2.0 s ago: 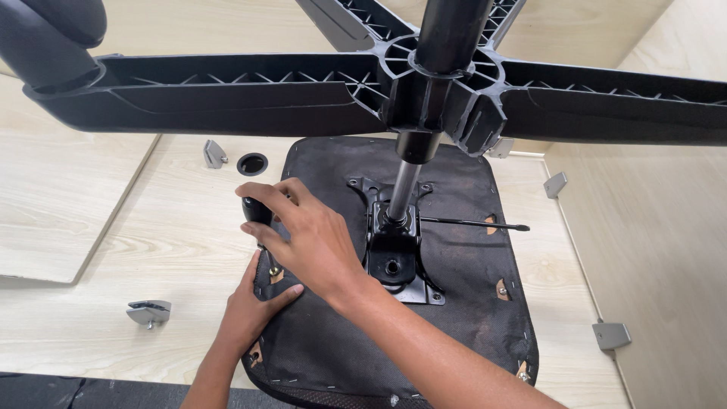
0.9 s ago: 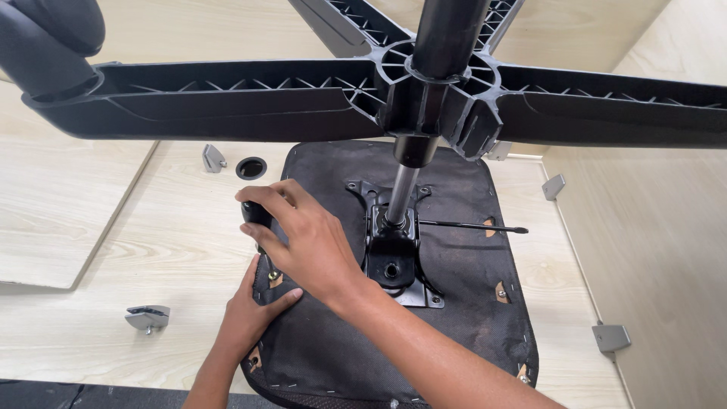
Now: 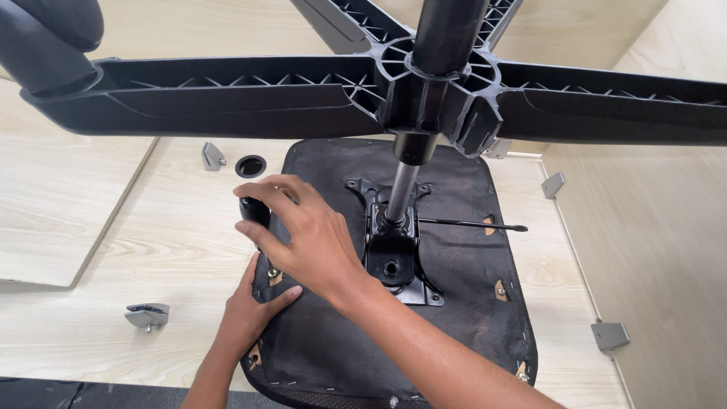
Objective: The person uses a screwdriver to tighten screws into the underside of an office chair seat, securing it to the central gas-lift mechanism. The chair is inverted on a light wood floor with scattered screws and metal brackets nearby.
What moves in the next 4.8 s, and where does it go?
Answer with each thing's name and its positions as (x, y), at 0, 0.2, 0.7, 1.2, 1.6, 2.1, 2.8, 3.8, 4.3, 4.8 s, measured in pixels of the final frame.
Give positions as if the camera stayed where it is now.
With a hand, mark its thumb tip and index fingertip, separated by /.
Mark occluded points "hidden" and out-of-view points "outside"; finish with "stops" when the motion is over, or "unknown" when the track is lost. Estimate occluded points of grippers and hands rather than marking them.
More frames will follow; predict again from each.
right hand: (242, 228)/(244, 194) (240, 222)/(233, 193) (238, 233)/(248, 194) (248, 228)/(246, 194) (243, 231)/(248, 197) (234, 235)/(235, 193) (230, 232)/(236, 191) (253, 228)/(229, 192) (239, 227)/(238, 190) (241, 238)/(245, 200)

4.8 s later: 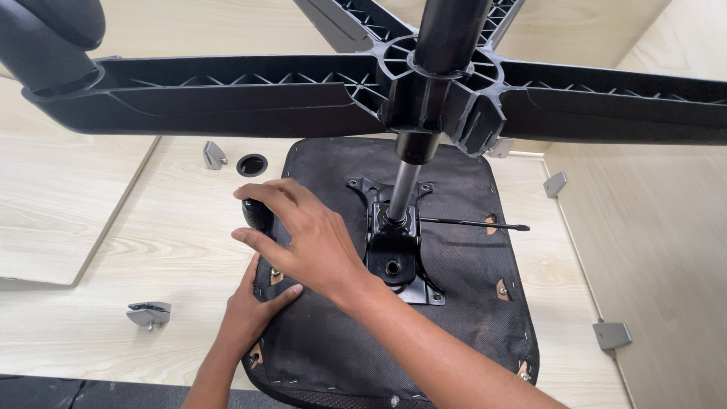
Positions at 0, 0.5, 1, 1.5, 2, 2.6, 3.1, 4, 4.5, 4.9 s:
right hand: (241, 236)/(246, 198) (241, 226)/(256, 196) (248, 226)/(243, 179) (251, 227)/(248, 181) (242, 225)/(249, 188) (243, 225)/(237, 184) (246, 220)/(260, 177) (255, 225)/(244, 189) (255, 221)/(256, 179) (249, 216)/(266, 177)

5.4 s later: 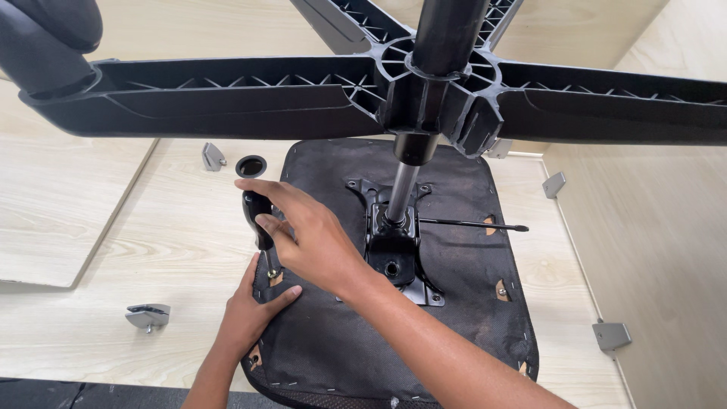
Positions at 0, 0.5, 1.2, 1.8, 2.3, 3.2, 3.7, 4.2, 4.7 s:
right hand: (254, 223)/(238, 180) (257, 227)/(243, 187) (243, 231)/(250, 190) (238, 230)/(245, 196) (247, 230)/(246, 190) (244, 233)/(245, 196) (250, 229)/(256, 190) (255, 226)/(249, 176) (257, 223)/(248, 187)

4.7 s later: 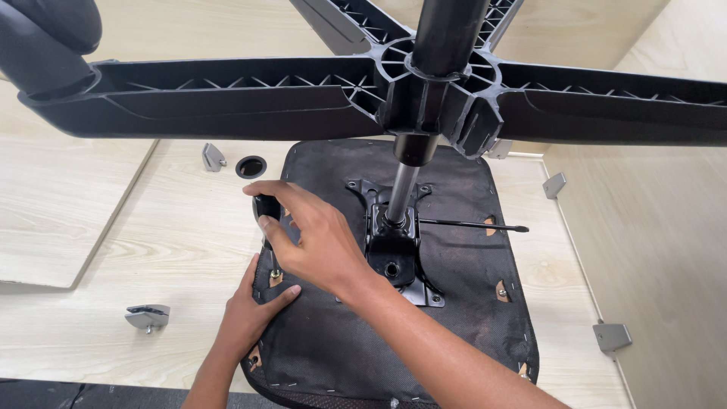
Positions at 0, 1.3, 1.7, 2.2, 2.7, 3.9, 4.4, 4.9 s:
black-handled screwdriver: (269, 225) (276, 222) (290, 210) (349, 259) (362, 270) stops
left hand: (300, 288)/(256, 259) (290, 281)/(263, 252) (273, 277)/(270, 269) (277, 271)/(264, 279) (269, 274)/(271, 263) (289, 276)/(262, 261) (286, 277)/(264, 259) (285, 277)/(271, 265)
right hand: (257, 224)/(249, 188) (263, 222)/(264, 189) (277, 205)/(282, 176) (326, 200)/(324, 194) (340, 214)/(336, 212) stops

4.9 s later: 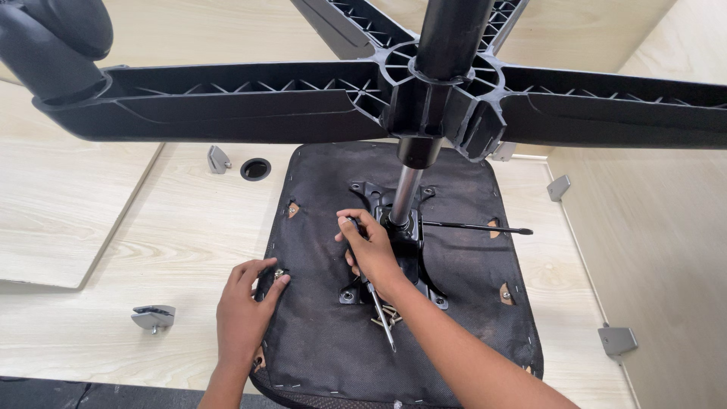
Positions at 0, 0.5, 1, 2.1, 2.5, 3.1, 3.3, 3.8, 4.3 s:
black-handled screwdriver: (366, 274) (387, 255) (389, 253) (382, 252) (371, 240) (336, 190) (336, 185) (326, 186) (324, 181)
brass-coloured screw: (279, 274) (275, 269) (368, 309) stops
left hand: (289, 279)/(274, 267) (277, 275)/(273, 265) (363, 312)/(369, 300) (301, 267)/(299, 251) (308, 265)/(281, 242) (314, 254)/(280, 228) (320, 246)/(282, 219) stops
right hand: (341, 221)/(337, 216) (347, 215)/(340, 215) (349, 210)/(339, 213) (340, 211)/(340, 227) (350, 181)/(351, 208) (348, 156)/(350, 173) (342, 168)/(349, 166) (326, 174)/(333, 169) (323, 167)/(331, 165)

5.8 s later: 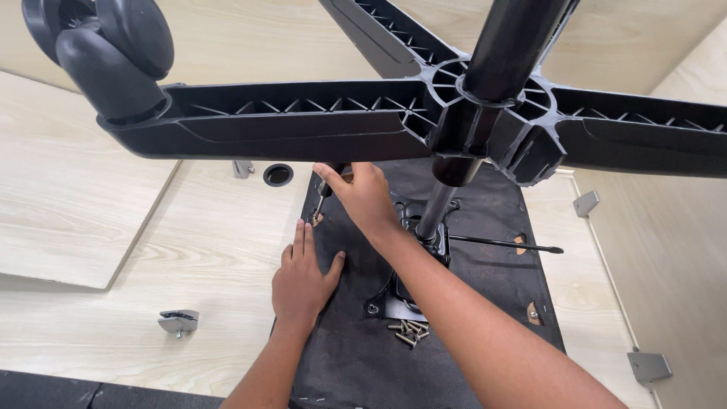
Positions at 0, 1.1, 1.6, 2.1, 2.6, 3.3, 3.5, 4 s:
black-handled screwdriver: (329, 182) (344, 179) (340, 179) (345, 196) (343, 190) (342, 182) (338, 181) (329, 186)
left hand: (342, 255)/(304, 225) (321, 163)/(357, 175) (323, 162)/(343, 169) (269, 155)/(334, 138) (242, 143)/(332, 160) (240, 119)/(323, 114) (232, 107)/(321, 98) (289, 231)/(285, 217)
right hand: (316, 167)/(334, 187) (336, 186)/(345, 176) (327, 189)/(333, 174) (322, 197)/(332, 172) (325, 196)/(332, 176) (332, 192)/(335, 158) (332, 194)/(334, 148) (315, 182)/(326, 175)

